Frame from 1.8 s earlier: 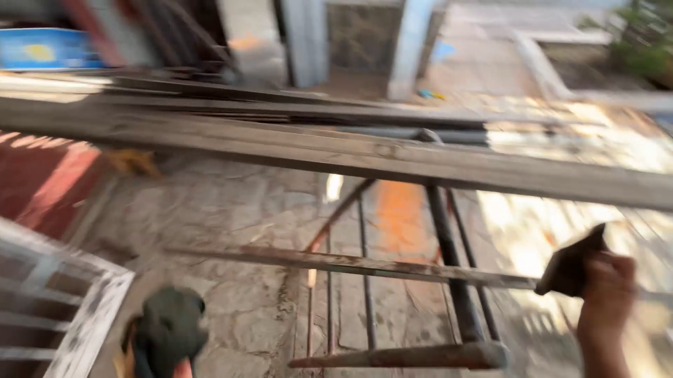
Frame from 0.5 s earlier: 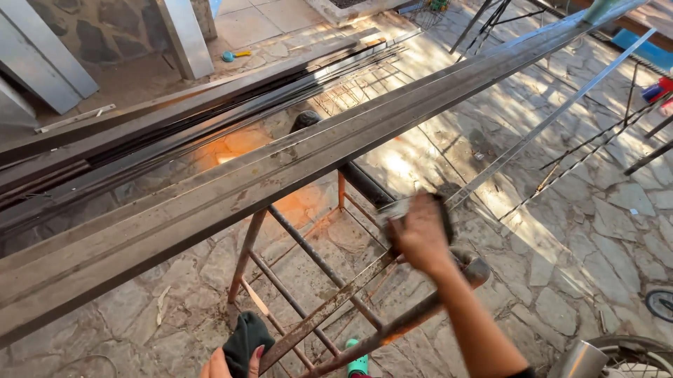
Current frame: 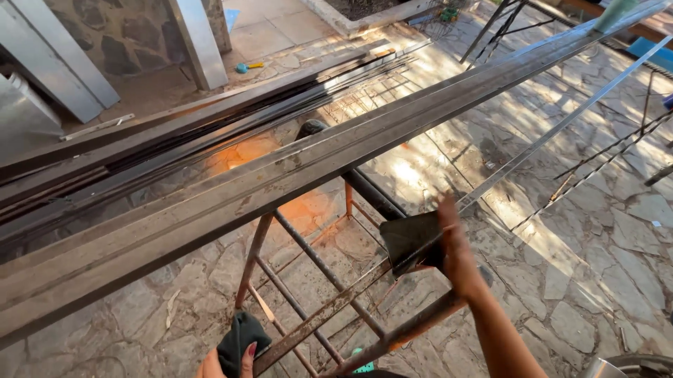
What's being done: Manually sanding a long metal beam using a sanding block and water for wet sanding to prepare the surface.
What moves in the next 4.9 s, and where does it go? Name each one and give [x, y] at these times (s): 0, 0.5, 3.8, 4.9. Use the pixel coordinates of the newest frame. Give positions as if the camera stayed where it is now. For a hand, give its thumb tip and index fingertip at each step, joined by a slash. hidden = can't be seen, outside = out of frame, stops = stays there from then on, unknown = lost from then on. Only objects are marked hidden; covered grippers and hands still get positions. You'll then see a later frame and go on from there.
dark green cloth: [242, 342] [295, 304] outside [170, 348]
black sandpaper sheet: [414, 242] [436, 253] [379, 278] [419, 233]
left hand: [252, 344]/[221, 355] [255, 331]/[258, 320] outside [184, 345]/[152, 357]
right hand: [454, 228]/[444, 194] [440, 260]/[376, 212] [350, 308]/[362, 251] [383, 254]/[414, 211]

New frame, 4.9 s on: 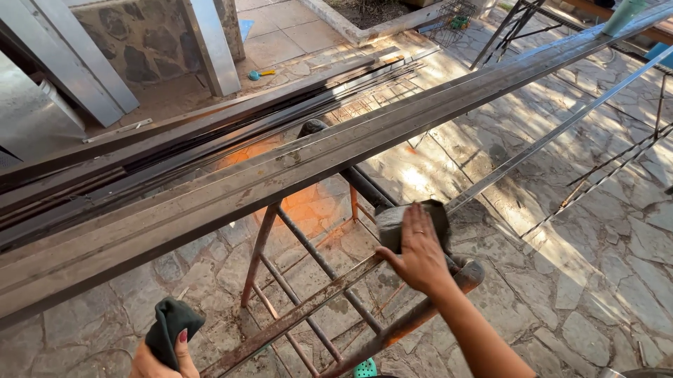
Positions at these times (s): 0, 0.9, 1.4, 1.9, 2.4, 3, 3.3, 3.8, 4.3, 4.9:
dark green cloth: [172, 330] [174, 328] [180, 322] [180, 322] [182, 324] [179, 324] [176, 322] [179, 326] [179, 318] hidden
black sandpaper sheet: [412, 228] [375, 261] [404, 240] [421, 232] [394, 255] [410, 235] [385, 267] [411, 232] [407, 219] [386, 242]
left hand: [185, 328]/[155, 338] [187, 330]/[155, 334] [192, 324]/[159, 331] [192, 325]/[158, 331] [196, 327]/[161, 332] [192, 327]/[159, 333] [190, 325]/[158, 335] [191, 322]/[172, 335] [193, 320]/[170, 332] unknown
right hand: [376, 248]/[409, 207] [330, 291]/[353, 234] [367, 268]/[392, 223] [378, 239]/[411, 204] [343, 276]/[377, 224] [383, 253]/[420, 213] [349, 294]/[384, 240] [374, 258]/[413, 218] [363, 239]/[403, 208] [353, 261]/[389, 224]

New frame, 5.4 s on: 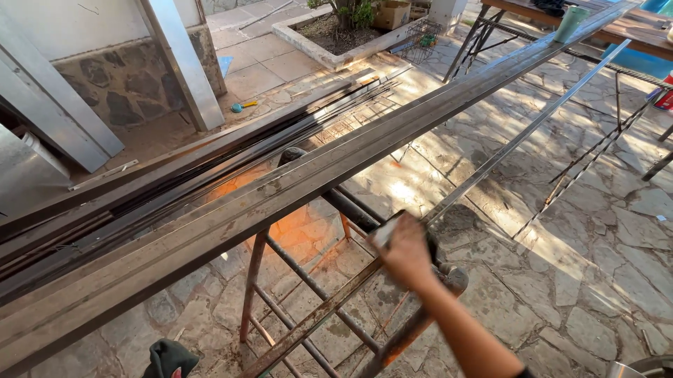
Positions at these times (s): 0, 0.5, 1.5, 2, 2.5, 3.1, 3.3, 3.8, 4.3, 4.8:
dark green cloth: hidden [167, 372] [178, 361] [179, 361] [179, 363] [182, 362] [177, 361] [174, 362] stops
black sandpaper sheet: [403, 238] [392, 245] [325, 320] [371, 269] [366, 262] [343, 302] [356, 270] [330, 309] [366, 268] [374, 256]
right hand: [366, 241]/[399, 218] [357, 274]/[387, 234] outside/[311, 303] [335, 309]/[364, 254] [329, 299]/[356, 246] [317, 365]/[332, 286] [312, 303]/[338, 247] outside/[311, 294] [341, 322]/[362, 261] [337, 298]/[362, 242]

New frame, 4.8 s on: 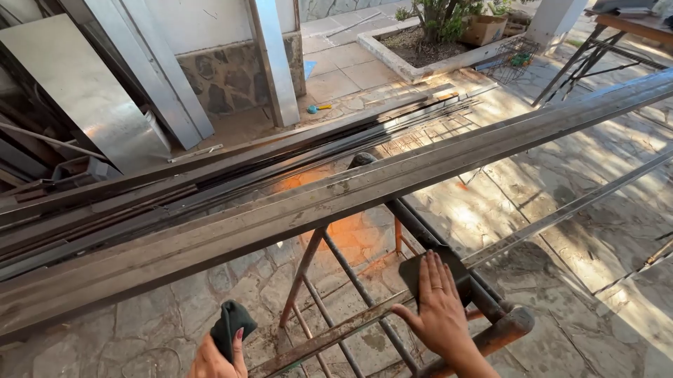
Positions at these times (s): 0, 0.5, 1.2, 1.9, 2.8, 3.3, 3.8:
black sandpaper sheet: [434, 275] [397, 310] [425, 274] [438, 273] [434, 279] [400, 310] [392, 320]
right hand: [390, 308]/[424, 258] [346, 359]/[372, 285] [382, 306]/[415, 256] [392, 306]/[429, 257] [388, 289]/[418, 250] [335, 331]/[370, 277] outside/[378, 302]

